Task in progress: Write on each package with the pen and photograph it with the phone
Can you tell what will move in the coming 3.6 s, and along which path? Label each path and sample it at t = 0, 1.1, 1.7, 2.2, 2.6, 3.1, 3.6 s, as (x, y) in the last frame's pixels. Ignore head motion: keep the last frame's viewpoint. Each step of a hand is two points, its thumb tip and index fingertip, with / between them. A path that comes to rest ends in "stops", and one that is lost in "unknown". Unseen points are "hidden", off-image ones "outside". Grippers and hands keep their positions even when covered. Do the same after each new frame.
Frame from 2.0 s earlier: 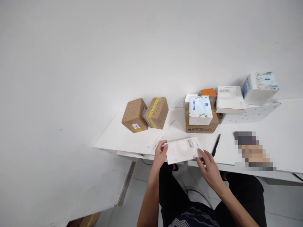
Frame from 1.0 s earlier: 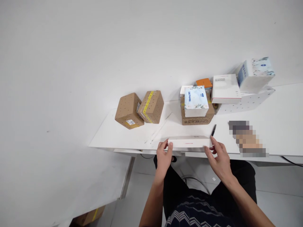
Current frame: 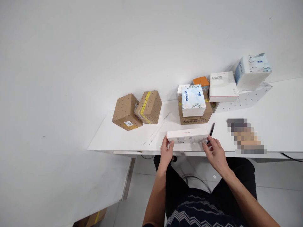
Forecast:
black pen: (211, 132) (227, 132) (204, 131) (200, 132) (199, 132) (217, 136) (211, 136)
left hand: (173, 141)/(170, 133) (186, 151)/(188, 146) (198, 149)/(192, 138) (197, 148)/(191, 137) (197, 148)/(191, 137) (199, 148)/(192, 137) (165, 141)/(164, 138)
right hand: (204, 144)/(205, 136) (219, 132)/(222, 131) (195, 130)/(195, 131) (193, 132)/(193, 133) (193, 132)/(193, 133) (211, 131)/(210, 126) (211, 135)/(209, 130)

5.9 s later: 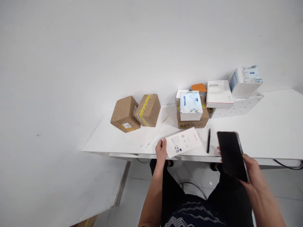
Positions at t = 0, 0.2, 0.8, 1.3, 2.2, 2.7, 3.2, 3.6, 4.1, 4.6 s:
slim white product box: (183, 143) (183, 143) (178, 145) (178, 145) (158, 121) (157, 114) stops
smartphone with patterned case: (232, 156) (207, 167) (195, 156) (195, 156) (241, 139) (241, 139) (244, 143) stops
small blue floral tissue pack: (191, 105) (191, 105) (191, 105) (191, 105) (191, 105) (191, 105) (183, 117) (182, 147) (183, 146) (184, 144)
left hand: (165, 139)/(167, 144) (166, 139)/(167, 145) (166, 138)/(168, 145) (167, 139)/(168, 145) (157, 130)/(152, 130) (179, 120)/(168, 114) (177, 125)/(169, 117) (166, 143)/(166, 137) (168, 148)/(168, 142) (168, 143)/(172, 141)
right hand: (237, 151)/(223, 147) (214, 156)/(197, 158) (200, 147)/(185, 148) (200, 147)/(187, 146) (231, 140)/(238, 133) (230, 137)/(239, 133) (216, 150)/(215, 142) (193, 156)/(194, 146) (194, 157)/(194, 149) (198, 155)/(199, 147)

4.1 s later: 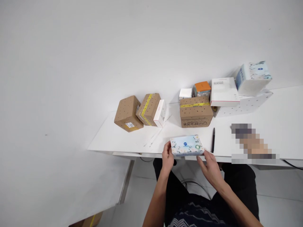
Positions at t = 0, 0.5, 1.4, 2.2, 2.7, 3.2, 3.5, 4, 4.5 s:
black pen: (213, 140) (213, 140) (213, 140) (213, 140) (213, 140) (213, 140) (214, 146) (248, 141) (209, 132)
small blue floral tissue pack: (187, 146) (188, 143) (189, 140) (187, 139) (196, 136) stops
left hand: (172, 147)/(171, 141) (172, 143)/(176, 140) (183, 150)/(175, 138) (195, 158)/(196, 147) (185, 150)/(188, 145) (181, 148)/(181, 140) (190, 148)/(194, 142) (198, 144)/(201, 138) (199, 143)/(199, 137)
right hand: (198, 157)/(199, 148) (202, 155)/(203, 146) (202, 156)/(204, 148) (194, 156)/(190, 151) (207, 150)/(205, 146) (222, 140)/(215, 133) (223, 141)/(216, 140) (228, 135)/(228, 135) (202, 132)/(202, 134)

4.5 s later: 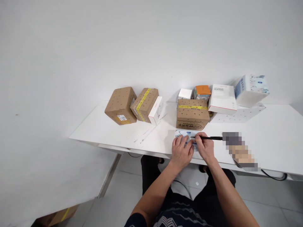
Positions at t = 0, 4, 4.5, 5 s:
black pen: (207, 137) (210, 148) stops
smartphone with patterned case: (239, 151) (197, 165) (230, 161) (233, 156)
small blue floral tissue pack: (188, 139) (188, 139) (194, 142) (178, 145)
right hand: (197, 136)/(196, 138) (201, 154)/(185, 150) (236, 154)/(219, 147) unknown

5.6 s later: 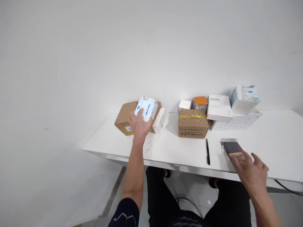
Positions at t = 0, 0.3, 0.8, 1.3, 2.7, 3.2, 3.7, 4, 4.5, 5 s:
wide cardboard box with yellow tape and handwriting: (193, 124) (193, 124) (191, 123) (182, 142) (184, 146) (178, 146) (180, 147) (178, 144) (182, 145) (185, 146)
left hand: (151, 119)/(143, 110) (156, 113)/(150, 108) (181, 131)/(177, 124) (167, 150)/(166, 145) (165, 154)/(166, 147) (186, 164)/(186, 159) (171, 158)/(172, 154) (168, 156)/(162, 150) (179, 167)/(178, 168) (174, 159)/(176, 155)
right hand: (234, 156)/(241, 151) (231, 157)/(234, 152) (199, 135)/(203, 128) (198, 157)/(197, 154) (202, 166)/(197, 158) (194, 169)/(186, 169) (207, 152)/(203, 145) (198, 152)/(194, 142) (192, 159)/(190, 152) (203, 153)/(200, 147)

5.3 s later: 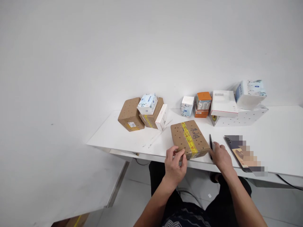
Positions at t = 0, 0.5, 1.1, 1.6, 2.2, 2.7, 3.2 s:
black pen: (211, 146) (216, 145) hidden (196, 142) (182, 135) (182, 135) (210, 140)
left hand: (182, 156)/(185, 150) (187, 157)/(192, 153) (194, 159)/(196, 150) (195, 159)/(194, 148) (193, 157)/(193, 150) (193, 157)/(193, 151) (191, 155)/(192, 148)
right hand: (210, 147)/(213, 144) (215, 147)/(217, 148) (240, 148)/(230, 139) (189, 132)/(190, 138) (181, 135)/(188, 143) (182, 135)/(187, 143) (214, 136)/(212, 131)

